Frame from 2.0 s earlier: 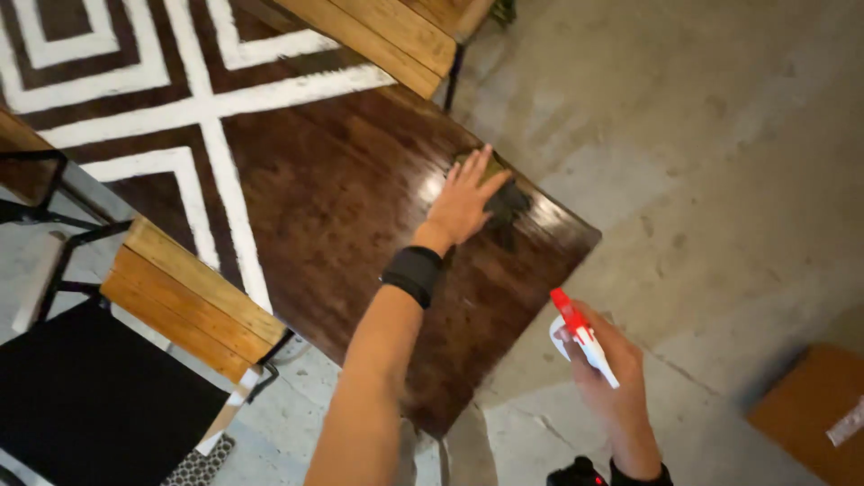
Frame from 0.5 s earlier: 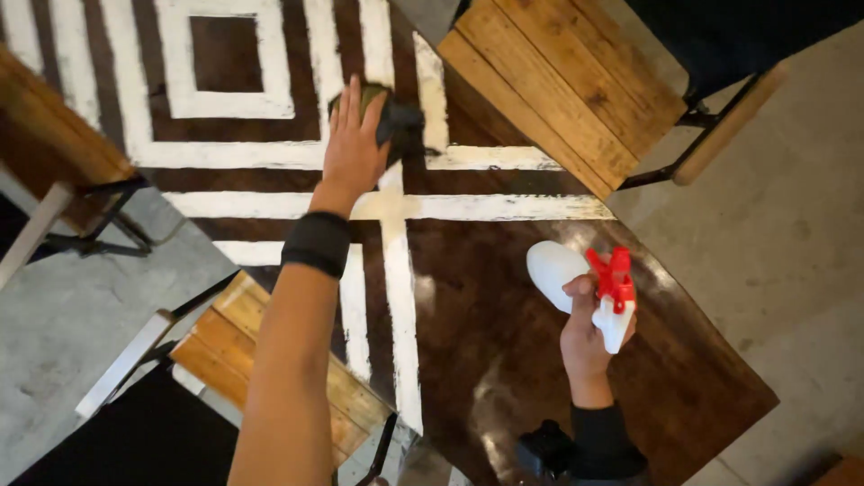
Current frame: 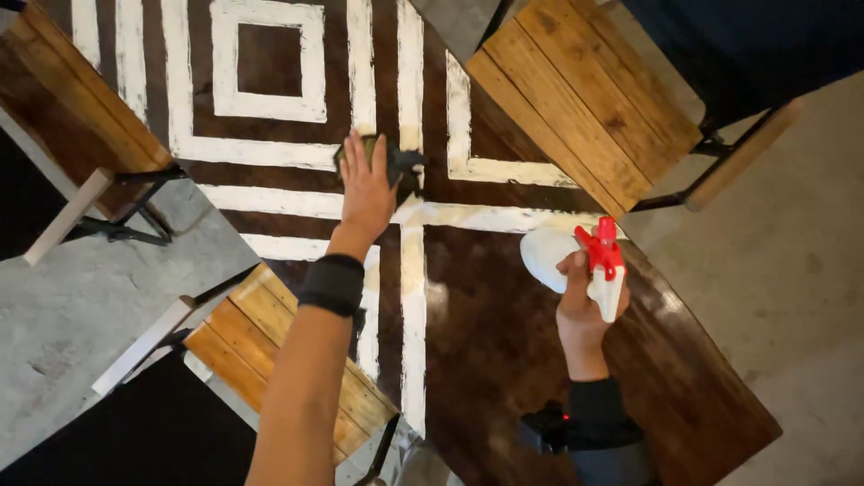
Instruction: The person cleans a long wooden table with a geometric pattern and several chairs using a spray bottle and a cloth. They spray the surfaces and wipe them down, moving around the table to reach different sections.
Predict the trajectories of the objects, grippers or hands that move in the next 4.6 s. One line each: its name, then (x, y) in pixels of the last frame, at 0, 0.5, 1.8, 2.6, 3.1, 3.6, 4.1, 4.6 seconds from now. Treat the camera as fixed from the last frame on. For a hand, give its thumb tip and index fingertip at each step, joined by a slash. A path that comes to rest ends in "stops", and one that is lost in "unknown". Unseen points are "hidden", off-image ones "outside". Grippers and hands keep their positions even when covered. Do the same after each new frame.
dark green cloth: (386, 162) (445, 45) (357, 243) (369, 281) (467, 391) (380, 324) (391, 333) (555, 472)
white spray bottle with red nozzle: (575, 263) (579, 264) (490, 198) (493, 191) (565, 375) (568, 399) (563, 424) outside
left hand: (399, 175)/(377, 135) (452, 61)/(441, 11) (335, 269)/(359, 233) (379, 304)/(367, 266) (470, 418)/(479, 381) (379, 340)/(374, 305) (395, 354)/(393, 321) (561, 479)/(563, 447)
right hand: (580, 255)/(580, 247) (581, 259)/(591, 245) (492, 189)/(497, 175) (491, 175)/(496, 178) (563, 364)/(570, 338) (571, 386)/(571, 372) (566, 416)/(568, 398) outside

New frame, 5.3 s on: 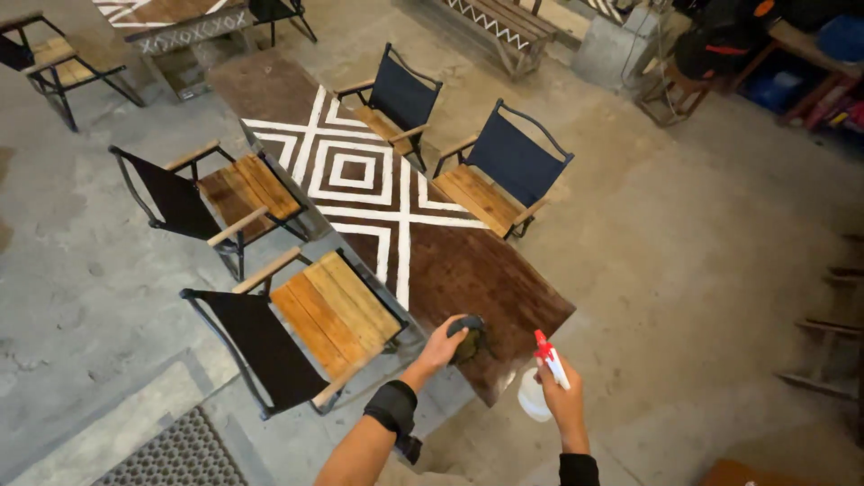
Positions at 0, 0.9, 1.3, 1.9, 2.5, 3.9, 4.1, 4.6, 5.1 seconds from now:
dark green cloth: (467, 337) (367, 331) (441, 324) (503, 302) (586, 215) (563, 102) (562, 106) (521, 85) (483, 74)
white spray bottle with red nozzle: (543, 378) (462, 395) (567, 394) (614, 333) (679, 234) (601, 76) (590, 61) (536, 38) (485, 26)
left hand: (467, 329)/(469, 318) (357, 320)/(364, 308) (436, 313)/(437, 301) (507, 287)/(503, 278) (596, 196)/(587, 193) (580, 81)/(565, 83) (578, 85)/(564, 89) (536, 61)/(524, 65) (493, 49)/(482, 55)
right hand: (540, 361)/(539, 356) (447, 370)/(453, 360) (565, 373)/(565, 366) (625, 307)/(623, 300) (693, 206)/(685, 197) (619, 51)/(612, 51) (609, 36)/(602, 37) (554, 9)/(548, 10) outside

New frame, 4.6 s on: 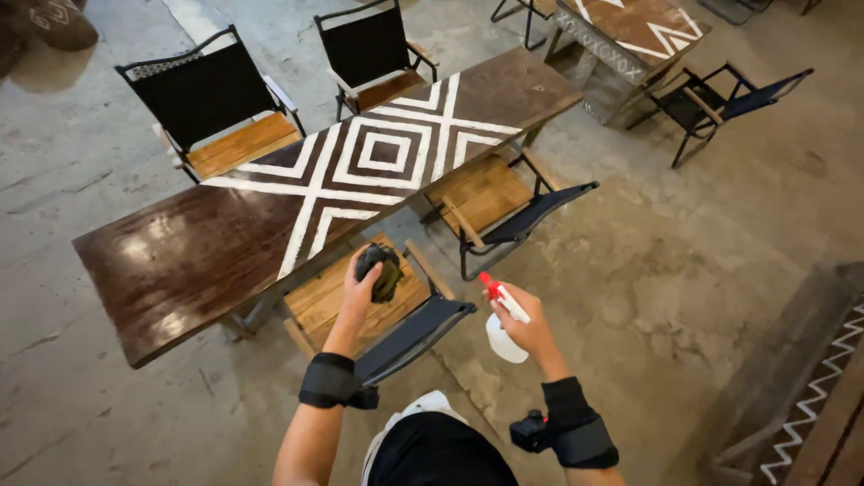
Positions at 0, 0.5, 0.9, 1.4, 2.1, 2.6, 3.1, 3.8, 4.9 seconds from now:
dark green cloth: (379, 271) (426, 223) (441, 209) (448, 184) (408, 155) (413, 162) stops
white spray bottle with red nozzle: (505, 321) (534, 243) (532, 191) (493, 166) (440, 147) stops
wooden folding chair with navy backrest: (375, 313) (375, 313) (375, 313) (375, 313) (375, 313) (375, 313) (375, 313) (384, 333) (301, 485)
left hand: (379, 265)/(373, 247) (427, 217)/(416, 202) (443, 202)/(424, 194) (461, 185)/(428, 175) (418, 157)/(397, 151) (414, 200)/(396, 193) (385, 325)/(359, 328) (368, 393)/(361, 401) outside
right hand: (492, 304)/(488, 290) (526, 214)/(521, 203) (534, 167)/(527, 158) (501, 140)/(500, 120) (436, 130)/(440, 120) (450, 152)/(450, 133) (459, 283)/(456, 270) (470, 326)/(475, 327) (364, 407)/(372, 406)

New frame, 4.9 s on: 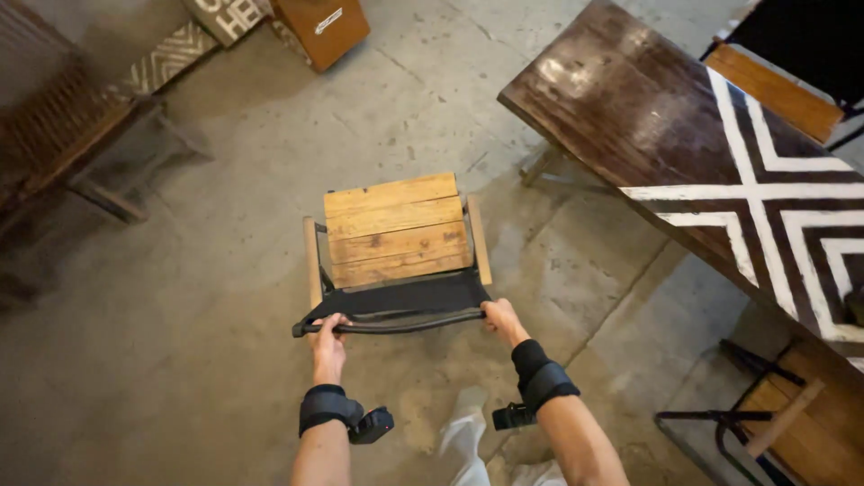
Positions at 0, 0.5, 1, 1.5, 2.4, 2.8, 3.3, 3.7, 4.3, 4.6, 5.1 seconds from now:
dark green cloth: (855, 305) (855, 305) (855, 305) (855, 305) (825, 297) (827, 295) (767, 247) (823, 319) (767, 280) (816, 343) (776, 286)
white spray bottle with red nozzle: outside outside outside outside outside outside (829, 384) outside outside outside outside
wooden folding chair with navy backrest: (400, 259) (399, 259) (390, 228) stops
left hand: (337, 314)/(333, 317) (351, 324)/(318, 333) (602, 290)/(567, 259) (783, 350)/(778, 324) (825, 317)/(841, 298) (823, 303)/(840, 296) (751, 257)/(776, 245) (803, 318)/(832, 321) (751, 283)/(771, 282) (794, 344)/(826, 350) (760, 294)/(778, 293)
right hand: (484, 304)/(487, 313) (496, 298)/(495, 298) (734, 375)/(733, 366) outside outside outside (863, 359)/outside outside outside outside outside

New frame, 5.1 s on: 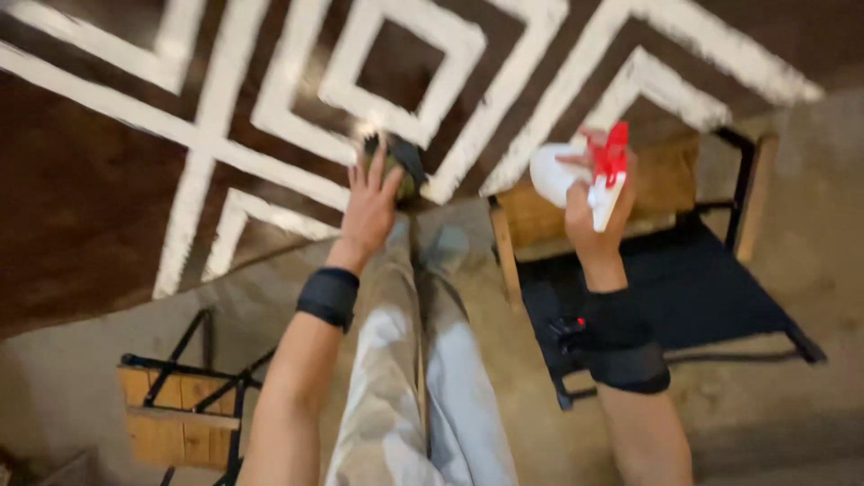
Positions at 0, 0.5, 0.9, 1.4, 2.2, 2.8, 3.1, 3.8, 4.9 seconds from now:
dark green cloth: (393, 165) (473, 176) (404, 135) (380, 101) outside outside outside outside outside
white spray bottle with red nozzle: (581, 174) (573, 172) (577, 179) (520, 153) (516, 15) (524, 33) (458, 1) (485, 26) (517, 87)
left hand: (390, 199)/(401, 174) (463, 203)/(487, 183) (401, 159)/(415, 128) (376, 135)/(385, 100) (308, 4)/outside outside (231, 54)/(234, 17) (104, 45)/outside (332, 6)/outside
right hand: (578, 193)/(595, 147) (571, 184)/(591, 140) (576, 195)/(598, 152) (525, 161)/(519, 127) (523, 42)/outside (528, 64)/(535, 10) (477, 46)/outside (493, 54)/(521, 0) (524, 112)/(513, 79)

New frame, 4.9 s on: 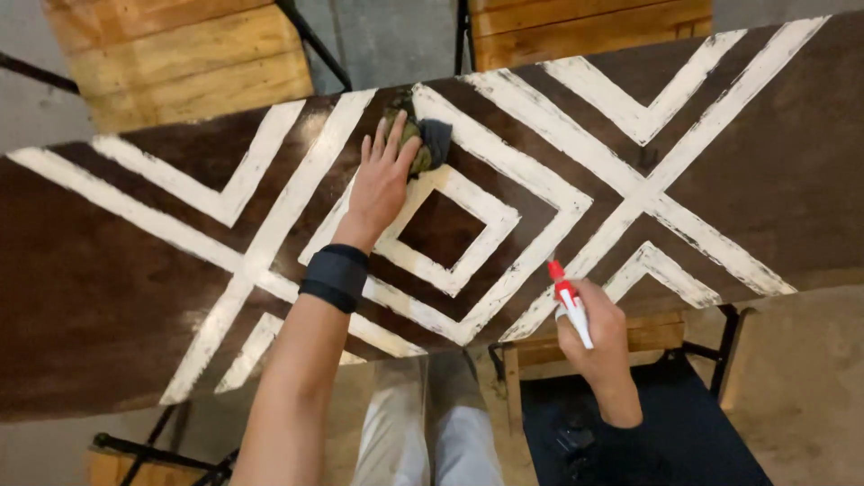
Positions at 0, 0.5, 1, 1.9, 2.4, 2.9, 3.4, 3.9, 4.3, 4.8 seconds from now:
dark green cloth: (419, 140) (556, 198) (539, 142) (536, 252) (478, 232) (539, 322) (495, 299) (522, 302) (609, 300) (552, 279)
white spray bottle with red nozzle: (570, 305) (658, 249) (669, 266) (665, 392) (736, 382) (720, 382) (742, 337) (727, 309) (709, 307) (707, 315)
left hand: (398, 171)/(415, 145) (529, 222)/(553, 211) (508, 170)/(544, 158) (512, 270)/(541, 256) (466, 263)/(481, 238) (509, 336)/(543, 327) (477, 325)/(502, 304) (503, 326)/(531, 311) (582, 317)/(616, 309) (530, 304)/(558, 282)
right hand: (569, 314)/(562, 286) (658, 255)/(686, 212) (664, 279)/(694, 251) (657, 407)/(651, 362) (735, 385)/(736, 351) (713, 384)/(721, 354) (740, 341)/(772, 307) (723, 308)/(756, 297) (711, 309)/(730, 293) (713, 308)/(746, 294)

